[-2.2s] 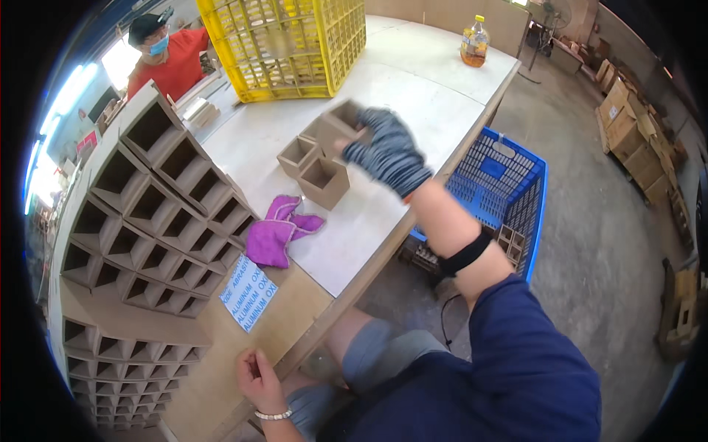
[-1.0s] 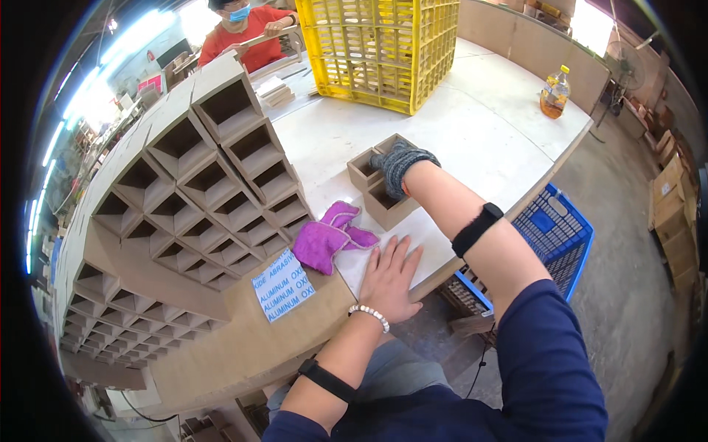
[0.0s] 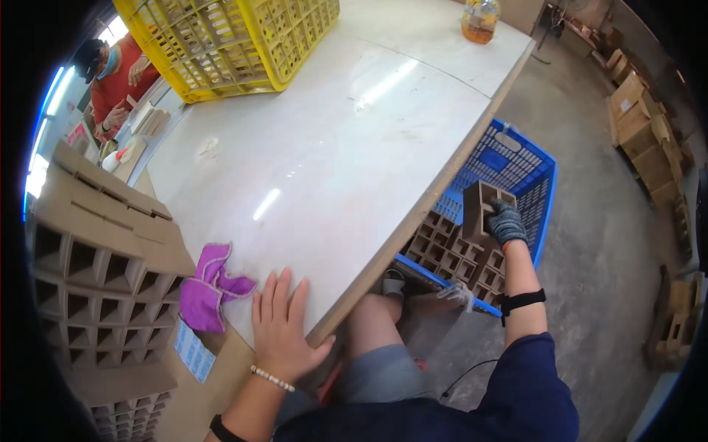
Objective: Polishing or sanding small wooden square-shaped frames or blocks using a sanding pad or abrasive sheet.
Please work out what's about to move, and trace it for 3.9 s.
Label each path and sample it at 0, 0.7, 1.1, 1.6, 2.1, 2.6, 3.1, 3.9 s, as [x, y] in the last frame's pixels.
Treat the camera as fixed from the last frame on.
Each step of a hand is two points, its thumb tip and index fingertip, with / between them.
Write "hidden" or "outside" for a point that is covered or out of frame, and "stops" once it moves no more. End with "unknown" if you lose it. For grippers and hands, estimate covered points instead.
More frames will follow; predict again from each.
bunch of square wooden boxes: [487, 212] [446, 240] [428, 251] [449, 253] hidden hidden hidden hidden
sandpaper sheet with blue print: [194, 351] [194, 351] [194, 351] [194, 351] [194, 351] [195, 346] [206, 287] [235, 440]
left hand: [324, 340]/[301, 282] [332, 354]/[297, 296] [324, 352]/[285, 296] [321, 333]/[300, 283] outside/[231, 422] outside outside outside/[228, 437]
right hand: [487, 218]/[490, 199] [443, 228]/[447, 226] [432, 239]/[434, 229] [399, 309]/[396, 297] [387, 400]/[374, 386] [223, 323]/[191, 303] [224, 265]/[205, 242] [252, 410]/[229, 394]

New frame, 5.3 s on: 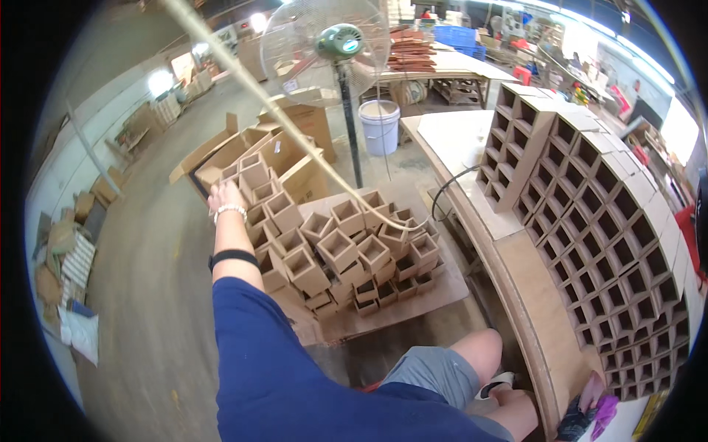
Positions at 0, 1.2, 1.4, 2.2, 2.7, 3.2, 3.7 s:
sandpaper sheet with blue print: [592, 392] [601, 410] [612, 380] [590, 394] [591, 402] [584, 394] [592, 403]
square wooden box: [225, 188] [552, 361] [561, 365] [549, 370] [545, 379] [537, 379] [543, 382]
left hand: [233, 193]/[232, 188] [553, 382]/[548, 375] [563, 387]/[562, 381] [552, 396]/[552, 392] [543, 398]/[553, 389] [541, 400]/[550, 391] [541, 402]/[549, 397]
right hand: [577, 404]/[593, 390] [590, 418]/[609, 402] [585, 394]/[606, 369] [558, 401]/[575, 380] [581, 389]/[588, 379] [555, 397]/[568, 380] [578, 396]/[588, 385]

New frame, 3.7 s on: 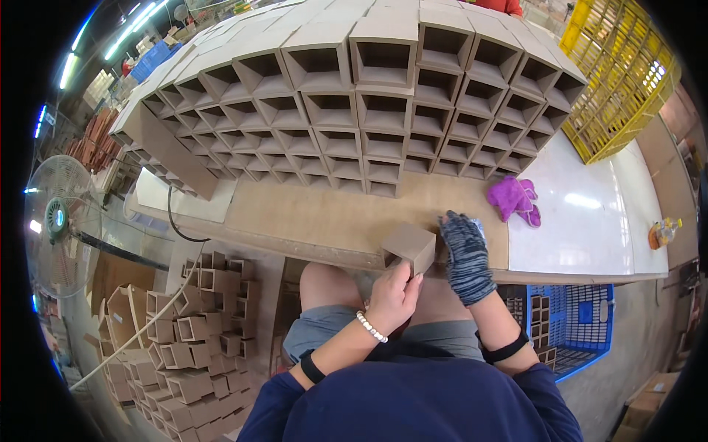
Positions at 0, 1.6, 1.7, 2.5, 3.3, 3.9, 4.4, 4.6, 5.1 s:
sandpaper sheet with blue print: [467, 230] [460, 228] [468, 229] [471, 235] [442, 244] [482, 226] [487, 215] [431, 231] [463, 231]
square wooden box: [408, 249] [409, 249] [412, 250] [416, 255] [388, 241] [393, 242] [396, 243] [385, 243] [407, 245]
left hand: [414, 279]/[414, 268] [418, 281]/[412, 276] [418, 281]/[413, 277] [421, 286]/[418, 282] [401, 277]/[397, 261] [392, 257]/[392, 241] [399, 260]/[393, 248] [402, 267]/[398, 257] [413, 282]/[408, 271]
right hand: [446, 236]/[442, 217] [433, 264]/[423, 243] [443, 255]/[435, 232] [451, 258]/[441, 235] [406, 257]/[400, 238] [452, 224]/[453, 208] [465, 235]/[469, 199] [409, 257]/[399, 223] [433, 237]/[433, 215]

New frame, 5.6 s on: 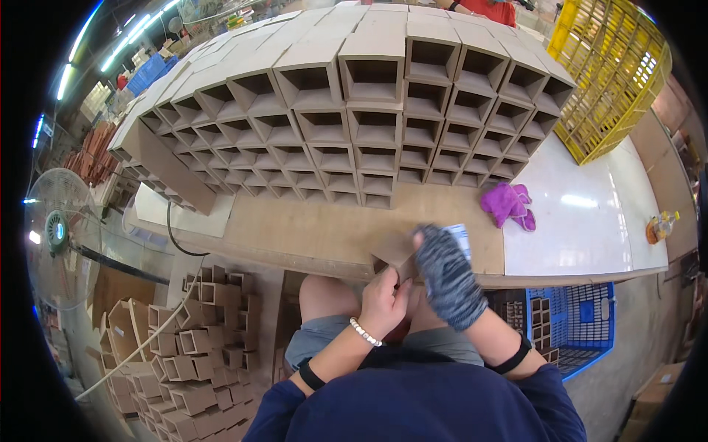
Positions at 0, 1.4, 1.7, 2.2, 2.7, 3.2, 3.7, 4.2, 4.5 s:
sandpaper sheet with blue print: [448, 241] [420, 269] [433, 253] [433, 242] [450, 229] [419, 264] [432, 238] [463, 225] [468, 226]
square wooden box: [395, 253] [384, 283] [386, 288] [390, 288] [397, 291] [384, 291] [391, 291] [389, 283] [396, 278]
left hand: [409, 283]/[398, 284] [365, 261]/[386, 260] [369, 263]/[385, 267] [366, 273]/[389, 264] [372, 273]/[389, 266] [372, 274]/[384, 268] [370, 273]/[388, 266] [353, 268]/[380, 259] [381, 283]/[390, 263]
right hand: [424, 268]/[414, 238] [409, 319]/[388, 308] [422, 306]/[396, 297] [410, 277]/[394, 254] [433, 261]/[424, 235] [412, 302]/[394, 283] [417, 281]/[397, 258] [466, 260]/[444, 229] [461, 250]/[444, 222]

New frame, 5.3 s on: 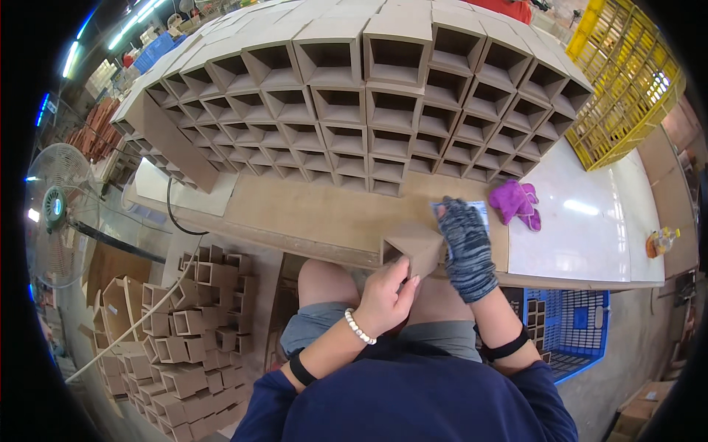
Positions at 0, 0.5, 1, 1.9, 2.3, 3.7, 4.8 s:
sandpaper sheet with blue print: [465, 217] [446, 237] [470, 224] [467, 220] [401, 275] [465, 214] [462, 219]
square wooden box: [412, 250] [391, 246] [402, 240] [393, 244] [384, 241] [391, 254] [393, 284]
left hand: [413, 281]/[415, 261] [409, 277]/[411, 259] [404, 276]/[410, 262] [396, 279]/[396, 258] [398, 281]/[391, 255] [386, 291]/[380, 257] [373, 274]/[386, 265]
right hand: [441, 233]/[439, 210] [431, 256]/[420, 235] [447, 239]/[441, 220] [446, 241]/[436, 214] [391, 328]/[364, 306] [464, 248]/[459, 210] [440, 251]/[423, 229]

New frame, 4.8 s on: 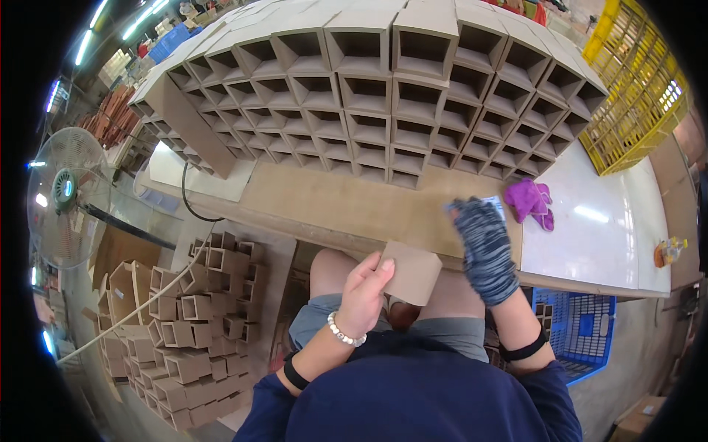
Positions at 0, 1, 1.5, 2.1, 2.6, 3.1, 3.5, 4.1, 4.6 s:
sandpaper sheet with blue print: [480, 212] [452, 234] [487, 222] [447, 236] [489, 221] [501, 219] [504, 216] [460, 233] [505, 201]
square wooden box: [409, 273] [412, 236] [425, 240] [411, 236] [420, 241] [416, 277] [417, 252] [399, 240] [422, 254]
left hand: [391, 263]/[403, 254] [432, 265]/[430, 244] [429, 268]/[427, 252] [418, 271]/[415, 255] [419, 268]/[417, 241] [376, 248]/[409, 243] [387, 272]/[406, 245] [388, 256]/[397, 256] [390, 261]/[411, 249]
right hand: [457, 243]/[441, 221] [422, 251]/[419, 235] [467, 234]/[460, 210] [429, 261]/[425, 236] [467, 232]/[463, 211] [507, 246]/[501, 211] [508, 251]/[505, 211] [426, 276]/[417, 242] [480, 222]/[475, 187]

